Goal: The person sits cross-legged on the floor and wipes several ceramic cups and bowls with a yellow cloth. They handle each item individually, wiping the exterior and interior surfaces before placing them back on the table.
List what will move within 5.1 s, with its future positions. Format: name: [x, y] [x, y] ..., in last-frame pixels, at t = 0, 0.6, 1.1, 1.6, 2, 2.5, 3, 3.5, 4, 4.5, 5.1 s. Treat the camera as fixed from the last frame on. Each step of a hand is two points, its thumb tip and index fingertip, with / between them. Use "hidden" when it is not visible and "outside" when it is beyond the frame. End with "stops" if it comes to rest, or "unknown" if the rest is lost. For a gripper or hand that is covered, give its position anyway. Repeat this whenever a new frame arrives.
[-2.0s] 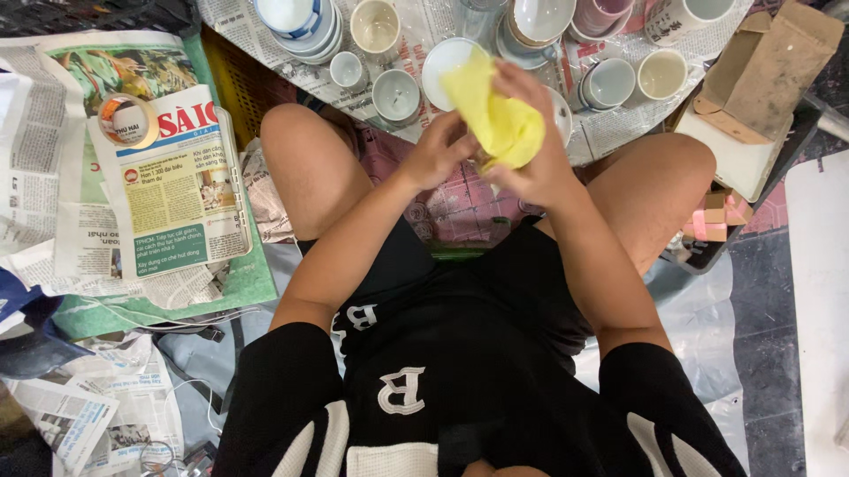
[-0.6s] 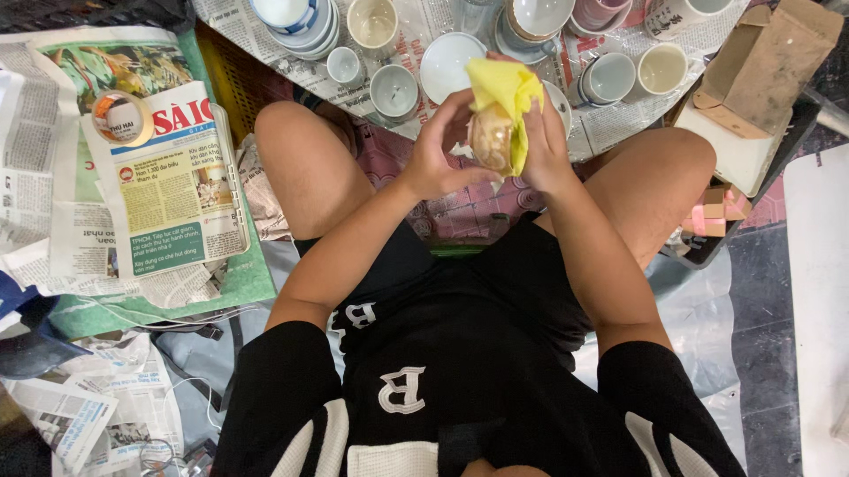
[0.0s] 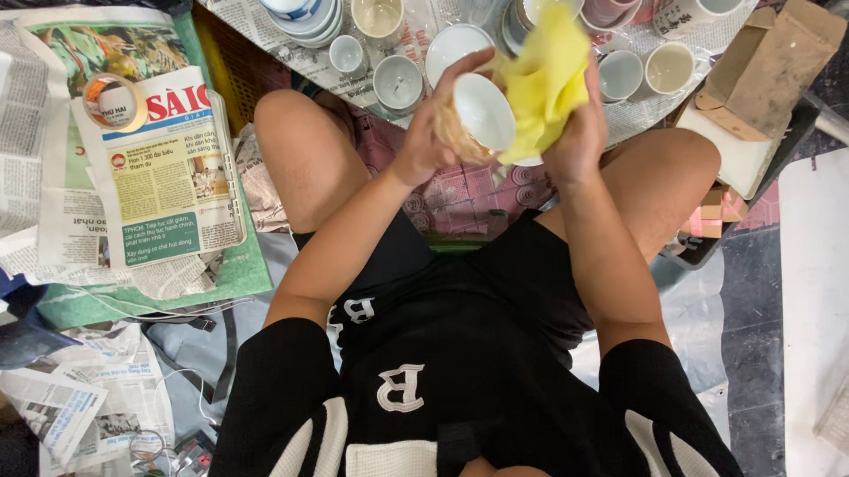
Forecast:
yellow cloth: [547, 82] [540, 94] [536, 114] [484, 158] [453, 176] [493, 163] [473, 125] [486, 123] [462, 154] [481, 131] [498, 116]
orange patterned cup: [475, 118] [460, 118] [436, 92] [450, 132] hidden hidden hidden hidden [489, 123] hidden hidden
left hand: [447, 155]/[481, 62] [442, 162]/[473, 76] [413, 136]/[432, 56] [483, 174]/[482, 91] [467, 121]/[485, 133] [486, 169]/[494, 113] [462, 144]/[471, 125] [477, 126]/[491, 91] [475, 121]/[497, 115] [485, 157]/[493, 108] [485, 157]/[495, 102]
right hand: [583, 85]/[570, 33] [557, 95]/[561, 84] [612, 70]/[575, 72] [541, 110]/[546, 110] [479, 170]/[465, 152] [491, 162]/[482, 134] [503, 120]/[483, 127] [508, 125]/[494, 103] [485, 163]/[470, 142] [513, 126]/[485, 110] [532, 113]/[504, 92]

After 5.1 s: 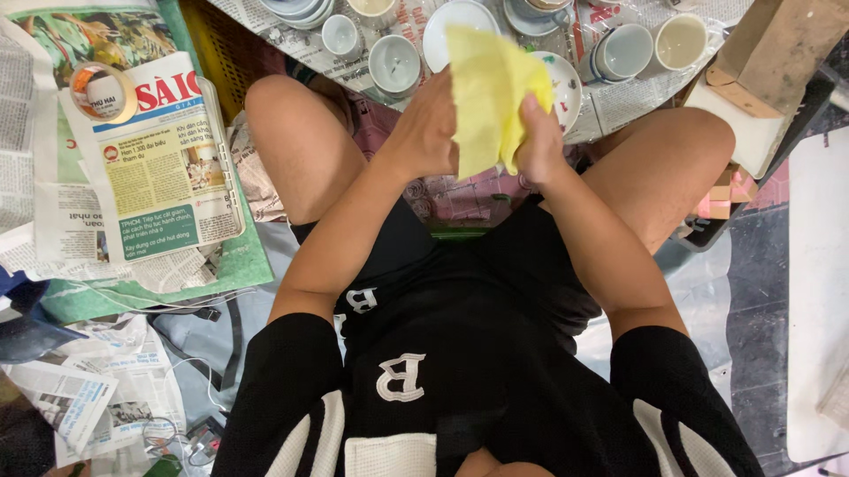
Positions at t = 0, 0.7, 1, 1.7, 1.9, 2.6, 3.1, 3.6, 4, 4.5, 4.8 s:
yellow cloth: [494, 99] [461, 146] [442, 154] [451, 171] [451, 168] [453, 131] [516, 25] [437, 90] [479, 109] [466, 160] [470, 104]
blue and white checkered cup: hidden outside outside outside outside outside [419, 76] [418, 122] [453, 128] [446, 124] [424, 104]
left hand: [481, 143]/[490, 85] [244, 35]/outside outside outside outside outside [426, 135]/[414, 11] [414, 86]/[444, 64] [462, 120]/[473, 94] [459, 155]/[461, 82] [440, 145]/[430, 58]
right hand: [529, 95]/[500, 74] [492, 152]/[473, 128] [466, 164]/[448, 154] [473, 182]/[459, 180] [473, 178]/[459, 175] [475, 135]/[465, 121] [563, 34]/[558, 16] [454, 135]/[444, 119] [466, 151]/[460, 143] [454, 123]/[437, 114] [473, 101]/[454, 89]

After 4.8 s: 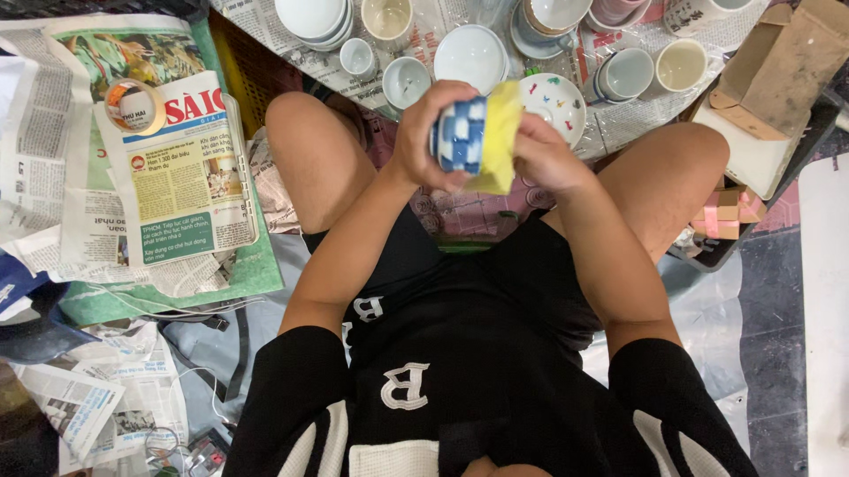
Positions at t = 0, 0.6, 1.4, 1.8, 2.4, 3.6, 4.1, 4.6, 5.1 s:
yellow cloth: [500, 135] [504, 76] [574, 61] [525, 112] [507, 188] [498, 139] [530, 143] [528, 130] [486, 129]
blue and white checkered cup: [459, 135] [458, 139] [426, 109] [462, 124] [485, 151] [461, 146] [489, 150] [488, 159] [460, 144]
left hand: [475, 173]/[469, 95] [428, 135]/[482, 106] [396, 101]/[430, 65] [446, 111]/[469, 98] [492, 150]/[501, 128] [460, 101]/[494, 110] [498, 150]/[499, 123] [505, 200]/[503, 121] [462, 108]/[477, 94]
right hand: [503, 132]/[485, 121] [536, 89]/[541, 68] [684, 77]/[673, 43] [581, 105]/[570, 85] [477, 198]/[477, 170] [486, 164]/[488, 156] [491, 165]/[479, 153] [503, 142]/[477, 133] [525, 114]/[513, 114]

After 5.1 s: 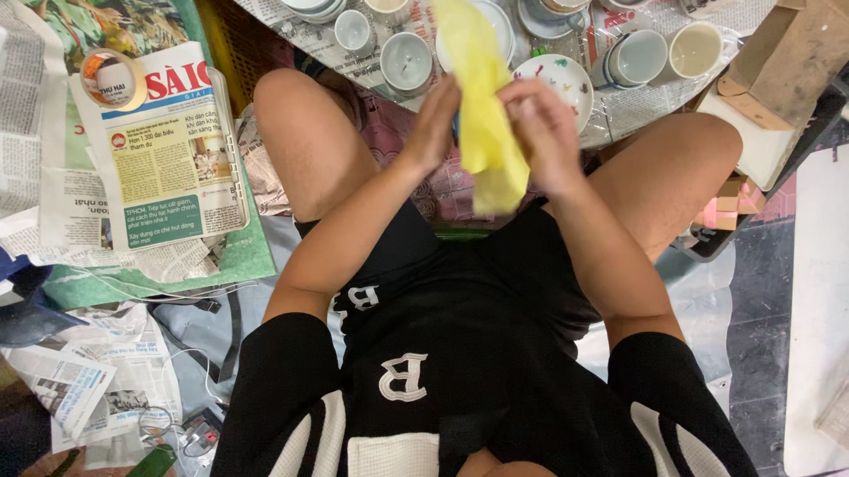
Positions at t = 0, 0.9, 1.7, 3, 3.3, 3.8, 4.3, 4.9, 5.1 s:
yellow cloth: [486, 113] [435, 107] [462, 110] [474, 79] [478, 83] [487, 71] [485, 73] [476, 90] [475, 92]
left hand: [460, 88]/[475, 73] [416, 85]/[483, 80] [435, 97]/[475, 85] [439, 97]/[468, 72] [431, 98]/[456, 41] [476, 120]/[451, 45] [450, 97]/[470, 57] [433, 79]/[473, 68] [434, 78]/[477, 69]
right hand: [529, 98]/[515, 98] [474, 144]/[488, 98] [483, 146]/[483, 133] [464, 143]/[468, 109] [477, 139]/[490, 121] [484, 133]/[492, 117] [480, 151]/[482, 118] [521, 99]/[524, 89] [526, 93]/[532, 83]

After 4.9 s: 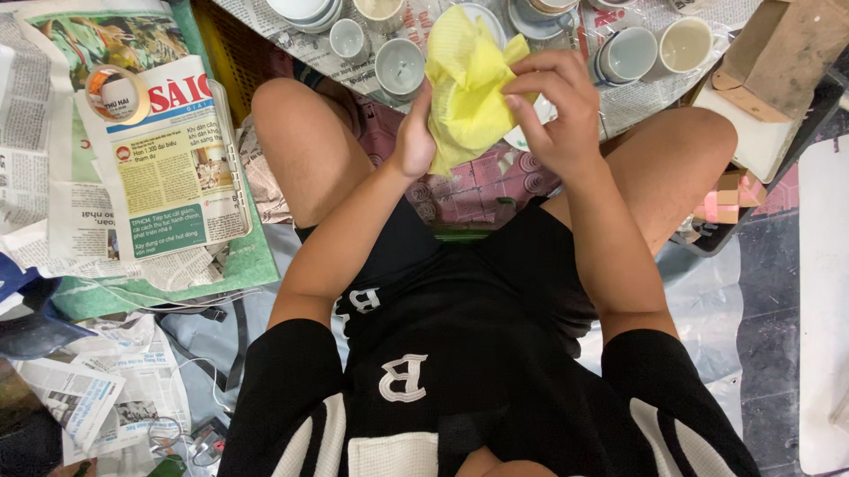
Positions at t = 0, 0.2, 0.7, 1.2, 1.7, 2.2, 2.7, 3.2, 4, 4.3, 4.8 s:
yellow cloth: [468, 90] [468, 93] [473, 104] [510, 90] [481, 107] [494, 85] [447, 70] [457, 74] [443, 55] [442, 52] [446, 92]
left hand: [427, 82]/[466, 69] [428, 81]/[470, 70] [443, 79]/[472, 100] [476, 130]/[474, 96] [458, 94]/[467, 74] [478, 113]/[467, 58] [436, 73]/[432, 46] [432, 70]/[427, 39] [392, 57]/[408, 34] [382, 53]/[408, 33] [440, 90]/[455, 69]
right hand: [512, 98]/[514, 87] [517, 91]/[522, 81] [500, 101]/[505, 86] [553, 66]/[563, 55] [513, 96]/[515, 73] [529, 77]/[535, 57] [485, 109]/[499, 65] [509, 91]/[519, 88] [499, 105]/[512, 92] [526, 67]/[529, 70] [516, 79]/[525, 74]

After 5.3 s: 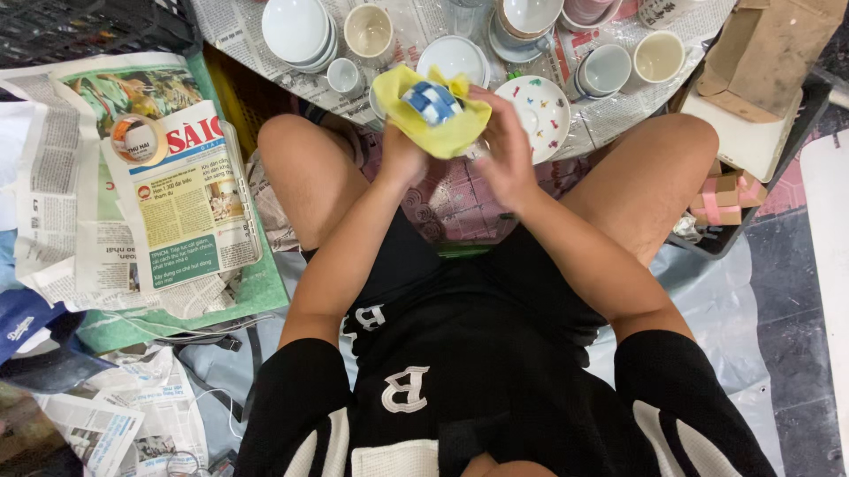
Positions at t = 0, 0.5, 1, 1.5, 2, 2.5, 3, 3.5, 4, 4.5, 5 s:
yellow cloth: [435, 126] [450, 120] [456, 117] [454, 119] [458, 114] [451, 110] [452, 103] [480, 113] [461, 105] [460, 126] [457, 121]
blue and white checkered cup: [431, 103] [445, 100] [456, 101] hidden hidden hidden [459, 93] [503, 126] [486, 133] [454, 141] [471, 151]
left hand: [434, 115]/[435, 96] [435, 118]/[429, 83] [438, 122]/[442, 90] [439, 120]/[436, 92] [445, 116]/[443, 88] [439, 106]/[433, 80] [455, 125]/[436, 90] [475, 143]/[477, 127] [483, 145]/[455, 80] [474, 162]/[457, 111] [464, 136]/[468, 111]
right hand: [472, 151]/[478, 96] [487, 110]/[469, 97] [496, 117]/[487, 100] [479, 106]/[473, 97] [496, 94]/[500, 87] [476, 110]/[487, 101] [486, 113]/[476, 75] [473, 125]/[475, 104] [479, 121]/[490, 84] [469, 131]/[495, 111] [451, 147]/[464, 107]

